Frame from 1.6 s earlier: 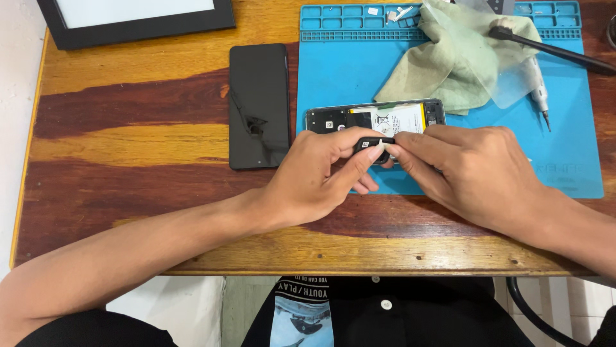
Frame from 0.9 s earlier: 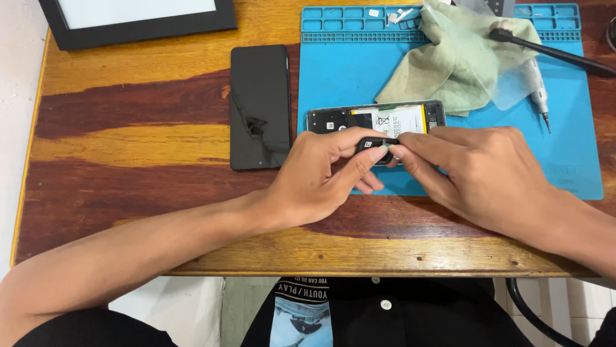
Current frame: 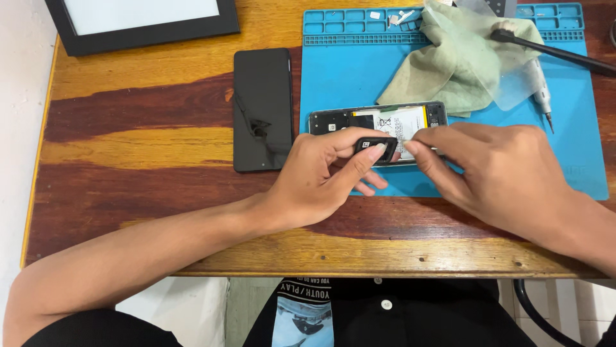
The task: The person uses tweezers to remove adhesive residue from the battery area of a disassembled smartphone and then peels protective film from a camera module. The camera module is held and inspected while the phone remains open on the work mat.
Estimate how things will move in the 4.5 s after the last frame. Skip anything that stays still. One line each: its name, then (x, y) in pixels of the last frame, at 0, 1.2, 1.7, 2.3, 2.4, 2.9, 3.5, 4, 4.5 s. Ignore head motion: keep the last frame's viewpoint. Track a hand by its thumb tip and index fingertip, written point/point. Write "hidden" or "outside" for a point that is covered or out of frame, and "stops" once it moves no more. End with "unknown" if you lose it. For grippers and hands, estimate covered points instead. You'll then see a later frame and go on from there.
black camera module cover: (376, 148) (382, 149) (376, 144) (378, 143) (379, 145) (384, 148) (388, 152) stops
metal tweezers tool: hidden (410, 167) (410, 169) (435, 141) (433, 148) (437, 142) (431, 141) (442, 126) (449, 123)
left hand: (381, 153)/(396, 143) (380, 152)/(400, 130) (372, 145)/(396, 130) (373, 149)/(392, 127) (373, 152)/(392, 128) (389, 176)/(397, 122) (389, 179)/(396, 127) (386, 181)/(399, 132) (386, 180)/(401, 137)
right hand: (414, 153)/(423, 142) (416, 153)/(411, 131) (422, 152)/(414, 132) (423, 137)/(428, 122) (421, 146)/(420, 124) (405, 143)/(403, 128) (405, 150)/(406, 136) (413, 149)/(412, 143) (423, 150)/(420, 143)

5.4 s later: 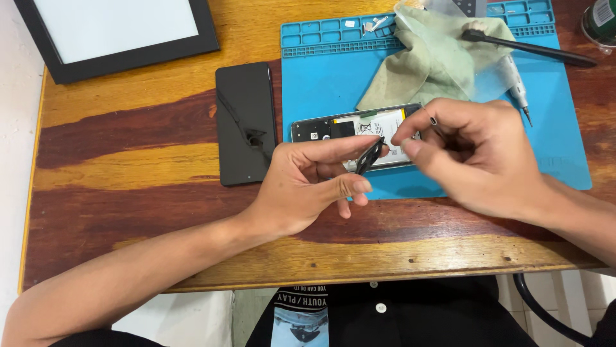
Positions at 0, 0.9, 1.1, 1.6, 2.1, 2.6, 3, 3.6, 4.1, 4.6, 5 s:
black camera module cover: (370, 156) (361, 156) (362, 156) (368, 161) (366, 169) (366, 164) (365, 164) (363, 161) (357, 153) (362, 157) (358, 158)
metal tweezers tool: (433, 121) (420, 123) (415, 142) (404, 167) (405, 169) (414, 153) (413, 157) (412, 159) (422, 142) (462, 97) (447, 116)
left hand: (364, 181)/(374, 138) (358, 159)/(377, 138) (359, 164)/(375, 134) (369, 184)/(378, 138) (365, 171)/(387, 164) (361, 166)/(384, 157) (360, 164)/(382, 152) (358, 161)/(379, 148) (351, 155)/(377, 144) (356, 155)/(378, 146) (358, 158)/(378, 152)
right hand: (408, 147)/(399, 141) (395, 148)/(394, 140) (388, 160)/(388, 139) (386, 161)/(387, 137) (384, 173)/(382, 150) (389, 158)/(389, 143) (389, 161)/(390, 148) (388, 164)/(390, 149) (402, 154)/(406, 140) (474, 104)/(467, 107) (442, 132)/(436, 121)

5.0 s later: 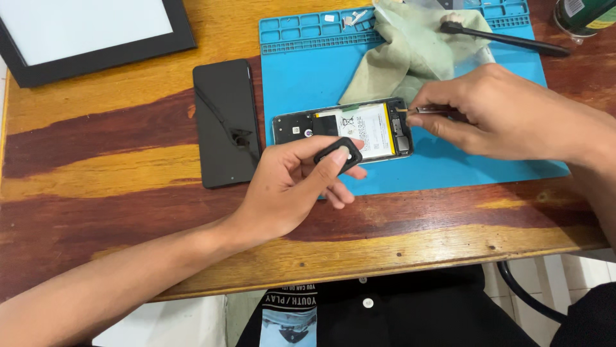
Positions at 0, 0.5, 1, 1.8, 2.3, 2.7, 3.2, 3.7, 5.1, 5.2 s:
black camera module cover: (339, 156) (340, 161) (339, 160) (344, 177) (340, 174) (339, 172) (339, 172) (339, 171) (339, 165) (338, 163)
metal tweezers tool: (426, 110) (421, 142) (393, 154) (406, 168) (407, 171) (403, 172) (399, 173) (398, 172) (399, 135) (401, 137)
left hand: (338, 156)/(359, 149) (352, 172)/(357, 164) (349, 169)/(358, 178) (353, 189)/(355, 204) (348, 182)/(354, 198) (348, 177)/(361, 183) (348, 178)/(342, 204) (349, 178)/(341, 203) (350, 176)/(358, 180) (350, 174)/(363, 171)
right hand: (422, 127)/(416, 115) (432, 151)/(436, 161) (403, 170)/(389, 147) (418, 192)/(380, 168) (413, 194)/(379, 170) (403, 196)/(373, 171) (403, 197)/(373, 173) (402, 195)/(365, 168) (392, 147)/(380, 126) (392, 153)/(381, 139)

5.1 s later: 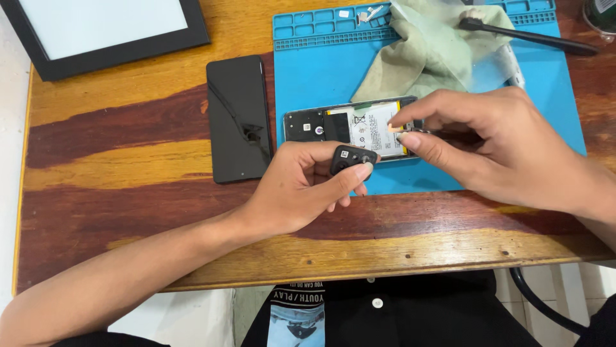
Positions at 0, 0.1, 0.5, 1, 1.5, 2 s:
black camera module cover: (353, 161) (352, 159) (354, 173) (359, 178) (360, 178) (358, 173)
metal tweezers tool: (416, 132) (418, 134) (415, 140) (415, 141) (412, 143) (410, 143)
left hand: (364, 172)/(372, 177) (365, 170)/(377, 167) (365, 183)/(381, 167) (369, 191)/(385, 172) (371, 189)/(384, 163) (374, 179)/(391, 152)
right hand: (408, 144)/(396, 122) (408, 150)/(397, 135) (404, 155)/(396, 150) (400, 154)/(394, 146) (397, 153)/(393, 144) (394, 154)/(389, 148)

